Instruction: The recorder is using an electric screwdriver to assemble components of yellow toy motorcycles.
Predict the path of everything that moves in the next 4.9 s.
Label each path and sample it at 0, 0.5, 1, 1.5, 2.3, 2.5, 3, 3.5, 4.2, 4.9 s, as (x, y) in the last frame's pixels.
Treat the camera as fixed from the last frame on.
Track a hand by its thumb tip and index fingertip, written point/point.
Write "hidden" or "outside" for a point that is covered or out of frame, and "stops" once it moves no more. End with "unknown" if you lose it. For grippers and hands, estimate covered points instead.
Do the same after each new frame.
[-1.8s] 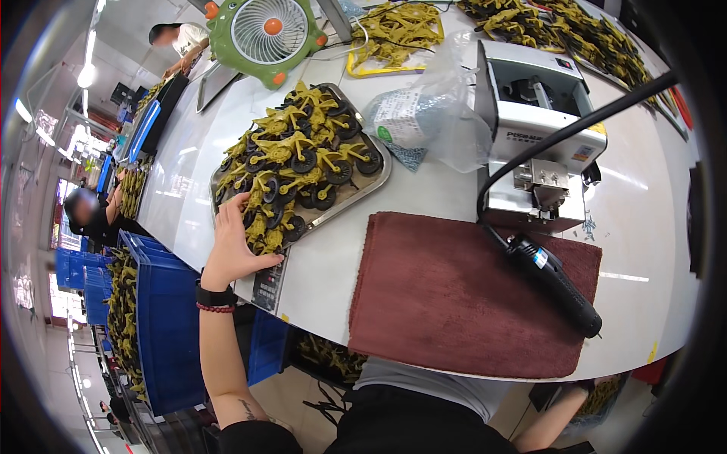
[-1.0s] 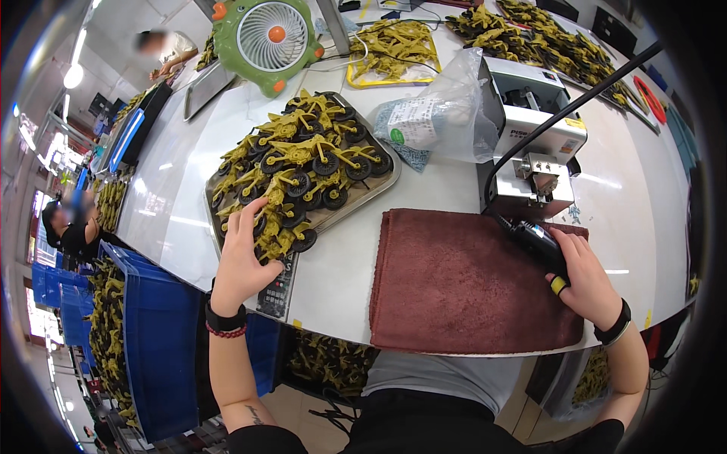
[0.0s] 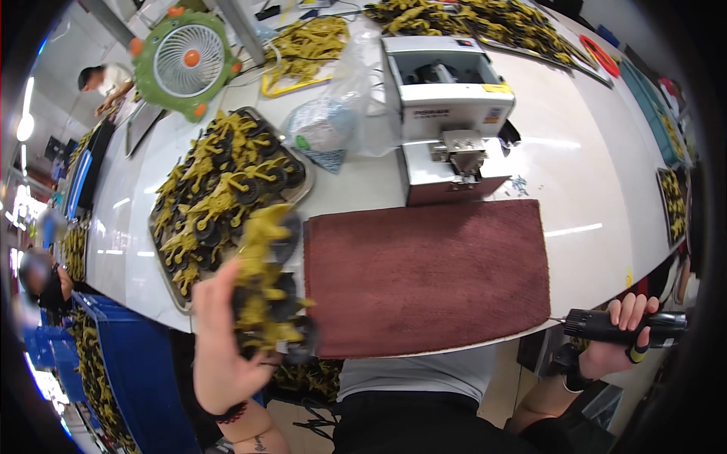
black electric screwdriver: (622, 327) (610, 335) (608, 334) (608, 335) (605, 313) (604, 320) (601, 333) (608, 313) (611, 305) (566, 107)
yellow toy motorcycle: (267, 235) (424, 239) (377, 265) (377, 265) (371, 246) (380, 236) (380, 236) (380, 236) (380, 236) (396, 243)
yellow toy motorcycle: (261, 286) (411, 277) (343, 294) (452, 272) (498, 241) (498, 241) (492, 225) (487, 222) stops
yellow toy motorcycle: (270, 327) (408, 306) (333, 334) (434, 324) (486, 272) stops
yellow toy motorcycle: hidden hidden hidden hidden hidden hidden hidden (220, 202) (396, 310) (398, 308)
left hand: (275, 339)/(235, 260) (387, 320)/(425, 248) (311, 353)/(340, 310) (403, 350)/(453, 296) (368, 287)/(383, 229) (397, 272)/(414, 210) (481, 243)/(504, 216) (218, 223)/(200, 194) (382, 330)/(399, 292) (389, 267)/(390, 232)
right hand: (642, 332)/(649, 307) (632, 336)/(637, 310) (632, 332)/(638, 306) (630, 339)/(637, 310) (633, 336)/(650, 290) (625, 347)/(642, 316) (612, 371)/(632, 337) (625, 349)/(636, 315) (609, 338)/(628, 292) (575, 44)/(568, 19)

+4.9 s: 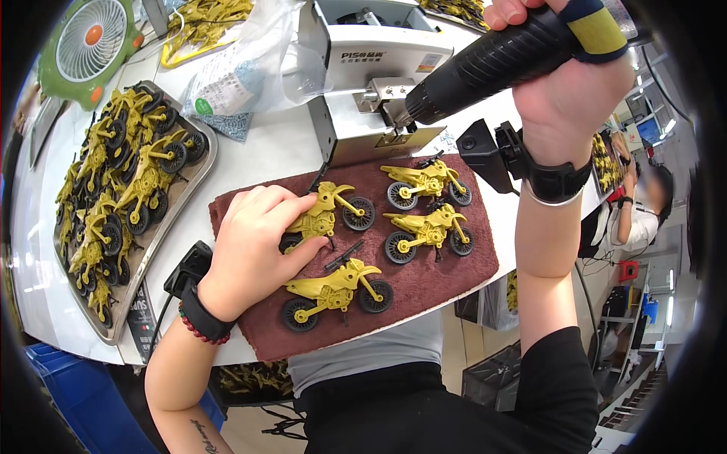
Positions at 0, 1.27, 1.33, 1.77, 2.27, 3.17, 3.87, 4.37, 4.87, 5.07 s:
black electric screwdriver: (511, 57) (392, 220) (404, 209) (519, 54) (488, 122) (504, 100) (510, 156) (470, 195) (548, 182) (552, 74)
yellow toy motorcycle: (318, 213) (329, 212) (328, 211) (333, 214) (336, 214) (336, 213) (334, 215) (334, 215) (337, 212) (336, 209)
left hand: (314, 243)/(311, 202) (326, 238)/(320, 212) (324, 238)/(318, 212) (324, 240)/(320, 209) (326, 240)/(323, 207) (325, 238)/(328, 205) (325, 240)/(328, 203) (325, 238)/(328, 201) (323, 237)/(341, 196) (318, 237)/(340, 196)
right hand: outside (446, 244)/(441, 108) (474, 237)/(467, 112) (586, 0)/outside (595, 79)/(561, 20) (634, 58)/(602, 7) (608, 129)/(589, 77) (512, 212)/(519, 138) (674, 186)/(665, 135) (645, 54)/(620, 19)

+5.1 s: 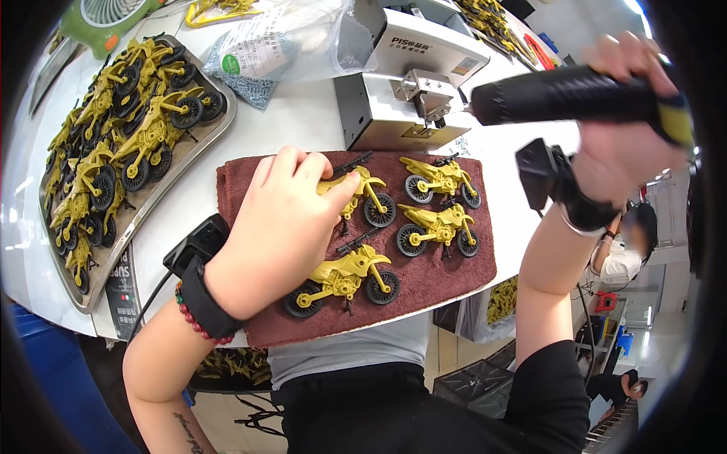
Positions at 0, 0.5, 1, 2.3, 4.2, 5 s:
black electric screwdriver: (579, 96) (521, 137) (381, 199) (525, 108) (494, 334) (534, 313)
yellow toy motorcycle: (350, 193) (333, 196) stops
left hand: (328, 220)/(357, 180) (398, 286)/(388, 202) (406, 298)/(401, 216) (401, 284)/(393, 204) (333, 292)/(335, 264) (330, 293)/(337, 264)
right hand: (660, 95)/(644, 63) (652, 130)/(629, 64) (364, 265)/(410, 99) (629, 89)/(601, 25) (550, 422)/(603, 363) (585, 406)/(626, 363)

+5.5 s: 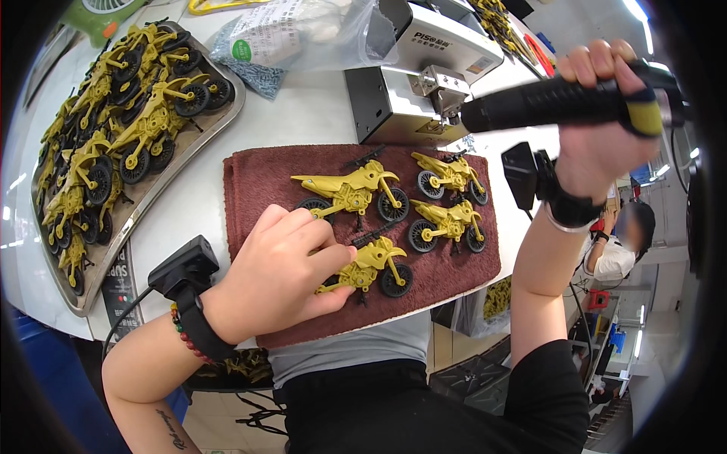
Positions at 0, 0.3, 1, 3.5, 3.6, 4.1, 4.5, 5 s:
black electric screwdriver: (568, 102) (550, 267) (521, 281) (559, 83) (577, 102) (479, 353) (456, 343) (463, 323)
yellow toy motorcycle: (361, 267) (364, 267) (365, 268) (350, 256) (356, 255) stops
left hand: (337, 289)/(349, 258) (338, 292)/(358, 259) (342, 291)/(371, 257) (360, 315)/(374, 264) (392, 329)/(403, 265) (400, 289)/(405, 251) (406, 288)/(411, 251) (397, 286)/(405, 250)
right hand: (628, 83)/(621, 59) (623, 317)/(646, 260) (539, 365)/(583, 294) (635, 57)/(622, 34) (641, 95)/(624, 61) (517, 438)/(579, 377) (498, 435)/(557, 369) (525, 400)/(583, 318)

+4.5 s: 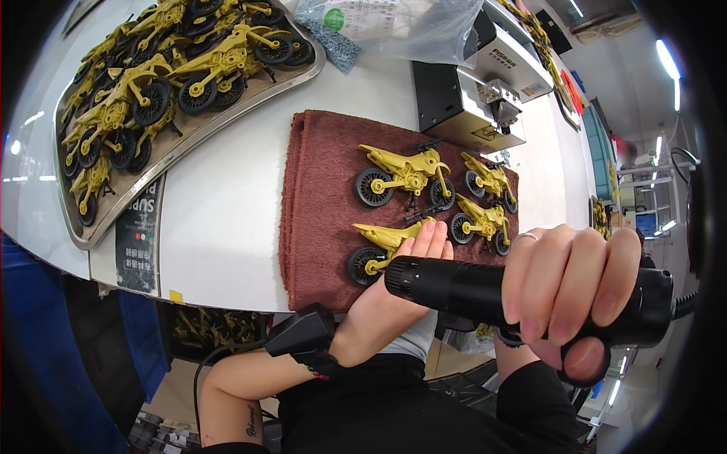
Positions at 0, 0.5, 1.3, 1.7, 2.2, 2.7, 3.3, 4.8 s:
black electric screwdriver: (528, 295) (530, 281) (574, 299) (562, 307) (560, 307) (559, 306) (575, 297) (558, 273)
left hand: (434, 279)/(446, 242) (426, 275)/(441, 241) (438, 337)/(430, 306) (430, 327)/(436, 311) (432, 316)/(433, 303) (427, 314)/(428, 303) (427, 314)/(419, 301) (426, 270)/(437, 236)
right hand: (564, 378)/(606, 314) (584, 342)/(617, 280) (656, 311)/(659, 279) (646, 303)/(646, 278) (640, 310)/(642, 282) (635, 310)/(637, 286) (641, 329)/(652, 297) (655, 340)/(669, 279)

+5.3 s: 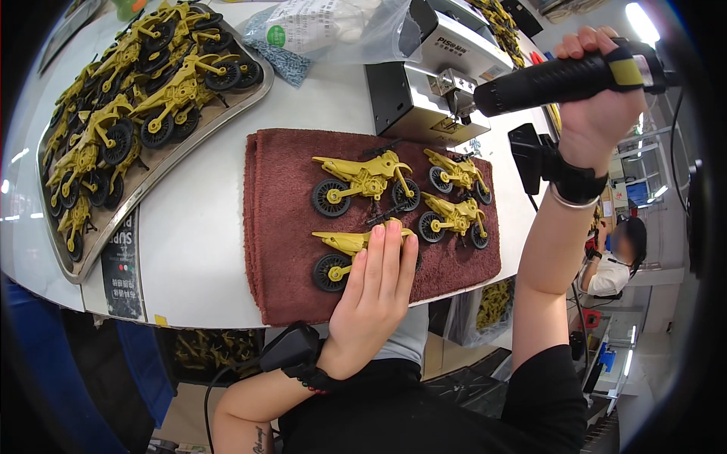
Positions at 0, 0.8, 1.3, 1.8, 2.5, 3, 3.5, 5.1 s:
black electric screwdriver: (568, 79) (502, 177) (515, 164) (567, 77) (594, 224) (583, 224) (558, 93) (583, 121)
yellow toy motorcycle: (366, 245) (356, 250) (346, 247) (364, 240) hidden hidden hidden hidden
left hand: (391, 272)/(407, 236) (393, 277)/(392, 253) (390, 274)/(383, 253) (368, 311)/(380, 243) (439, 233)/(442, 209) (438, 238)/(441, 210) stops
right hand: (603, 47)/(599, 39) (561, 200)/(543, 103) (490, 169)/(484, 90) (610, 55)/(602, 39) (618, 242)/(619, 212) (590, 252)/(600, 220) (657, 82)/(630, 58) (659, 130)/(643, 107)

